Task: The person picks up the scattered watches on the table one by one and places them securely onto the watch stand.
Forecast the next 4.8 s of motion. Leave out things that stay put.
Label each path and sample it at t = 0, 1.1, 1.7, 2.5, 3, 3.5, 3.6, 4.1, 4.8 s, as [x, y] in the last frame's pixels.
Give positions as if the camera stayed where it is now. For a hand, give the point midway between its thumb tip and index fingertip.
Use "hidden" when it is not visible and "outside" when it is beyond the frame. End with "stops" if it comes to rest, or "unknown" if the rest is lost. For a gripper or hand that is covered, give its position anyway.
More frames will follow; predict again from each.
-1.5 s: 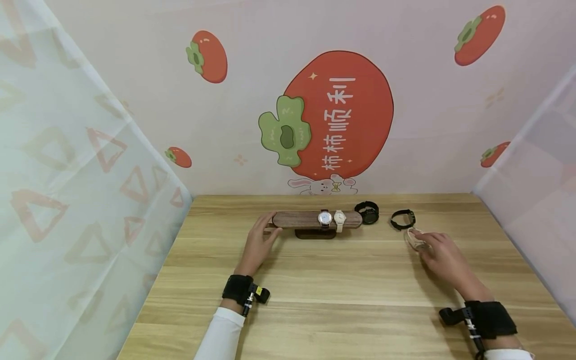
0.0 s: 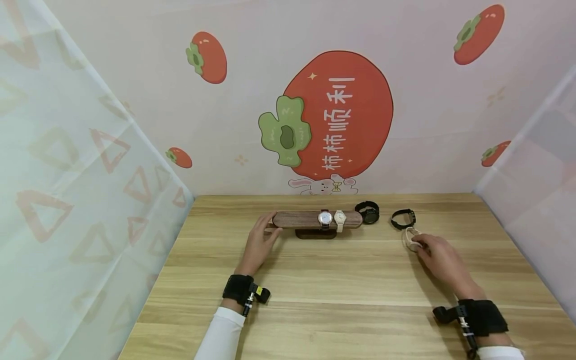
cream-strap watch with white dial: [411, 239] [378, 240] [359, 240] [338, 243] [336, 240] stops
left hand: [275, 220] [285, 223] [304, 229] [328, 241] stops
right hand: [412, 244] [379, 240] [356, 239] [335, 239] stops

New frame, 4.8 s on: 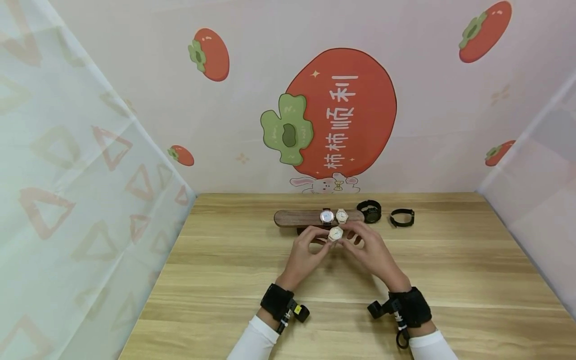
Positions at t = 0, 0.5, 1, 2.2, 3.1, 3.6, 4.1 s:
left hand: [328, 241] [327, 242] [329, 240] [328, 245] [289, 219] [279, 218] [278, 219]

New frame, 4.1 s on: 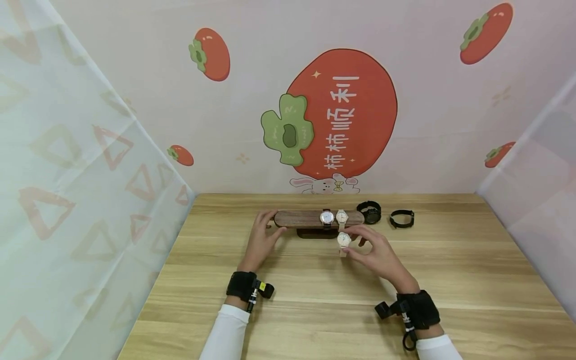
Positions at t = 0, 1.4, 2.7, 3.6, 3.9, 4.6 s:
cream-strap watch with white dial: [344, 241] [370, 229] [362, 218] [357, 218] stops
right hand: [340, 241] [366, 229] [359, 218] [354, 219] stops

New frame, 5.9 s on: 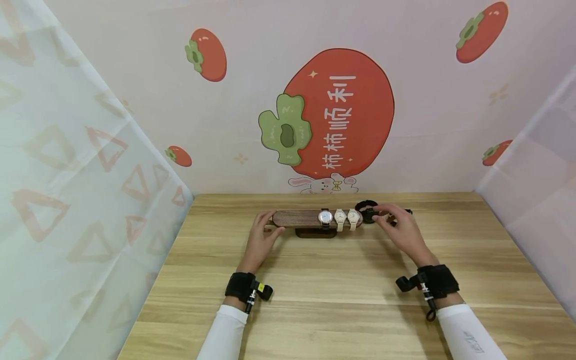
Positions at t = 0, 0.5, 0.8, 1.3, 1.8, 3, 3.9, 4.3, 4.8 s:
slim black watch with dark dial: [406, 213] [406, 213] [406, 213] [406, 213] [400, 218] [401, 226] [389, 233] [381, 236] [368, 239]
right hand: [371, 214] [394, 214] [403, 215] [407, 215] [407, 216] [405, 218] [386, 224] [377, 225] [365, 228]

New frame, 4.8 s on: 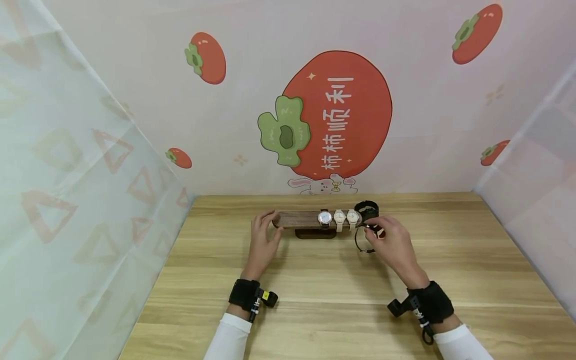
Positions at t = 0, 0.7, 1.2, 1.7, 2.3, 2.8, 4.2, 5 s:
slim black watch with dark dial: [366, 238] [347, 241] [336, 244] [335, 245] [333, 244] [334, 243] [330, 239] [327, 239]
left hand: [276, 221] [302, 225] [321, 233] [325, 236] stops
right hand: [364, 228] [343, 229] [334, 234] [329, 235] [331, 235] [334, 234] [329, 232] [325, 240]

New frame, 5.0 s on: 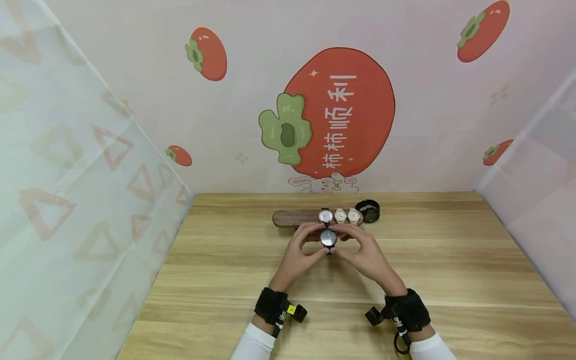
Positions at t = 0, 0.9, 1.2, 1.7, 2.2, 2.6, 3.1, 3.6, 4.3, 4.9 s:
slim black watch with dark dial: [328, 239] [328, 241] [328, 242] [328, 243] [326, 244] [323, 242] [314, 239] [300, 235] [287, 233] [276, 232]
left hand: [323, 238] [325, 242] [325, 243] [323, 244] [322, 245] [318, 244] [309, 240] [296, 235] [282, 234] [272, 234]
right hand: [326, 240] [326, 244] [332, 240] [359, 217] [358, 218] stops

